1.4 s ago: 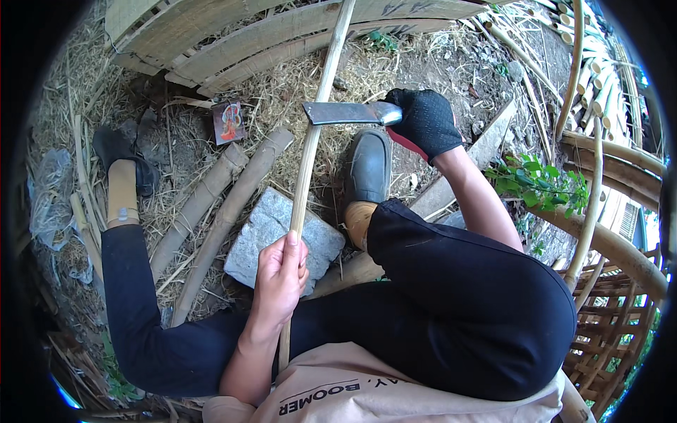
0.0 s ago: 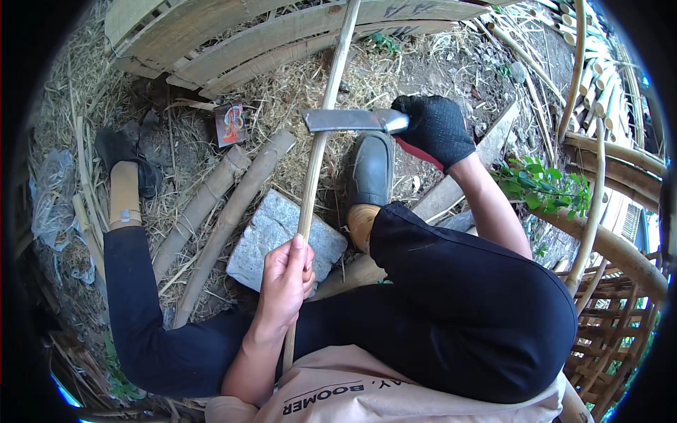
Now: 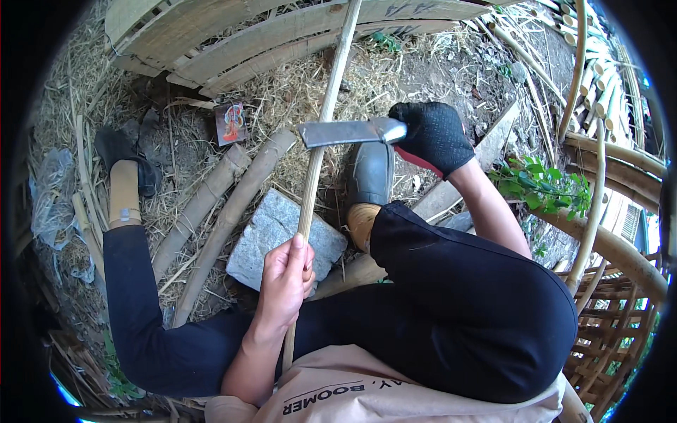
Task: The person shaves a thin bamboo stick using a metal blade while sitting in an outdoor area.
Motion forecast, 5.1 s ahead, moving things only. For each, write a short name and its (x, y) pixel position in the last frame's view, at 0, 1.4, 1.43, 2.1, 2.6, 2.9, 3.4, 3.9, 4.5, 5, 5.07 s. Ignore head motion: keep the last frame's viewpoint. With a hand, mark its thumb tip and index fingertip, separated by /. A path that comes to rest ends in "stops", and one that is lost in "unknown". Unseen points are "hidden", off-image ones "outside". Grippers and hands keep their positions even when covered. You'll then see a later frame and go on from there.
thin bamboo stick: (313, 174) (316, 175) (317, 175) (322, 173) (318, 164) (316, 162) (320, 166) (317, 169) (322, 166) stops
broad metal knife: (358, 132) (375, 106) (373, 111) (341, 194) (341, 180) (371, 106) (335, 210) (332, 206) (368, 115) (338, 196) (337, 195)
right hand: (390, 134)/(393, 124) (399, 122)/(402, 111) (398, 126)/(401, 115) (377, 180)/(375, 166) (385, 159)/(373, 146) (405, 117)/(405, 109) (379, 191)/(375, 175) (375, 180)/(368, 167) (386, 133)/(388, 122) (368, 185)/(369, 170) (367, 180)/(367, 165)

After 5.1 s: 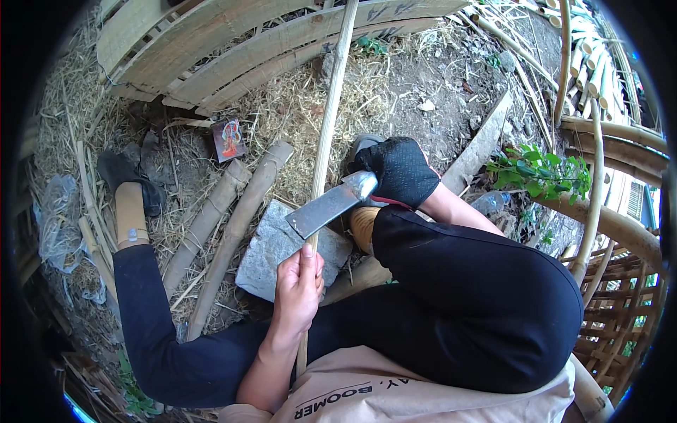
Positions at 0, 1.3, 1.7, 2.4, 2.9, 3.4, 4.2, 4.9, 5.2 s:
broad metal knife: (337, 201) (327, 191) (354, 101) (321, 201) (337, 131) (332, 168) (330, 171) (346, 104) (335, 133)
right hand: (366, 184)/(364, 170) (361, 175)/(357, 163) (373, 115)/(378, 107) (359, 183)/(357, 172) (371, 139)/(372, 129) (370, 165)/(368, 152) (367, 164)/(367, 153) (375, 126)/(376, 114) (367, 133)/(369, 122)

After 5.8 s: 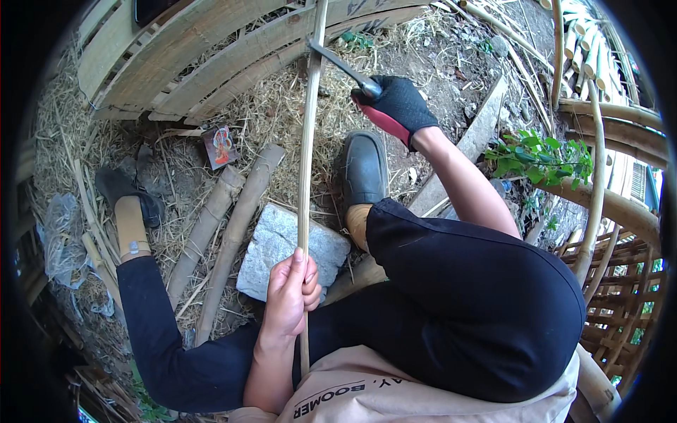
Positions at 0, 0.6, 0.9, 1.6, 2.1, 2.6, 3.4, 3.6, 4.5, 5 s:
broad metal knife: (347, 70) (325, 210) (324, 219) (346, 98) (324, 222) (322, 215) (320, 214) (320, 201) (328, 189) (324, 215)
right hand: (361, 105)/(365, 96) (362, 194)/(357, 182) (360, 202)/(355, 190) (367, 119)/(372, 109) (356, 202)/(353, 187) (352, 187)/(354, 173) (355, 198)/(351, 180) (350, 182)/(351, 168) (358, 178)/(357, 164) (348, 194)/(345, 178)

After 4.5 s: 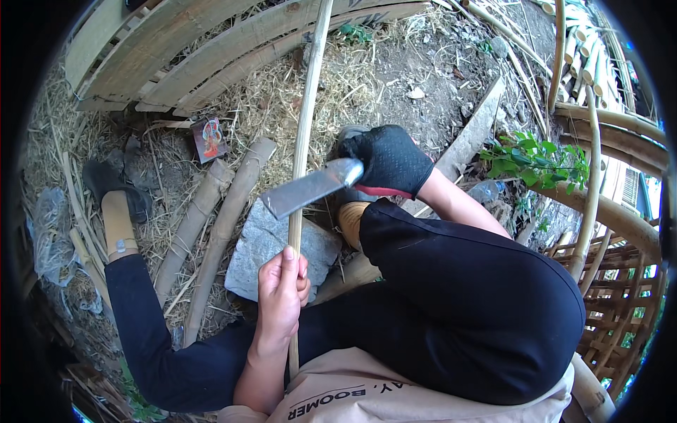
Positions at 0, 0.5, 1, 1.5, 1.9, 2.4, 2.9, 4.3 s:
broad metal knife: (318, 185) (314, 212) (340, 119) (317, 220) (314, 182) (331, 147) (313, 179) (313, 216)
right hand: (350, 175)/(349, 160) (340, 191)/(337, 174) (362, 130)/(364, 120) (361, 198)/(352, 184) (350, 164)/(346, 152) (359, 152)/(360, 137) (343, 174)/(343, 161) (336, 184)/(329, 170)

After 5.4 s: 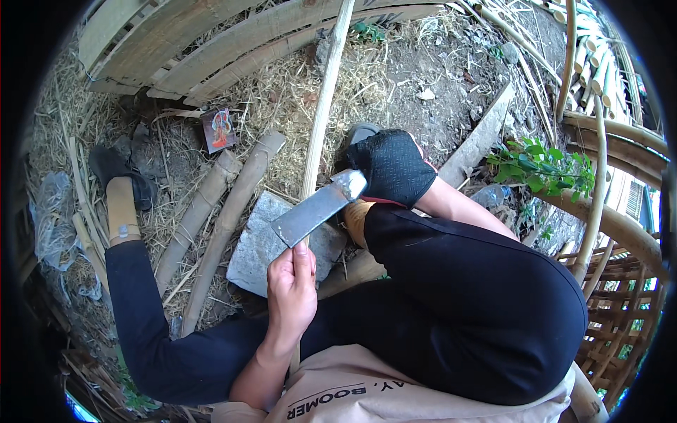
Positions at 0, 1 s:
broad metal knife: (325, 204) (328, 165)
right hand: (357, 179)/(354, 164) (365, 164)/(365, 152)

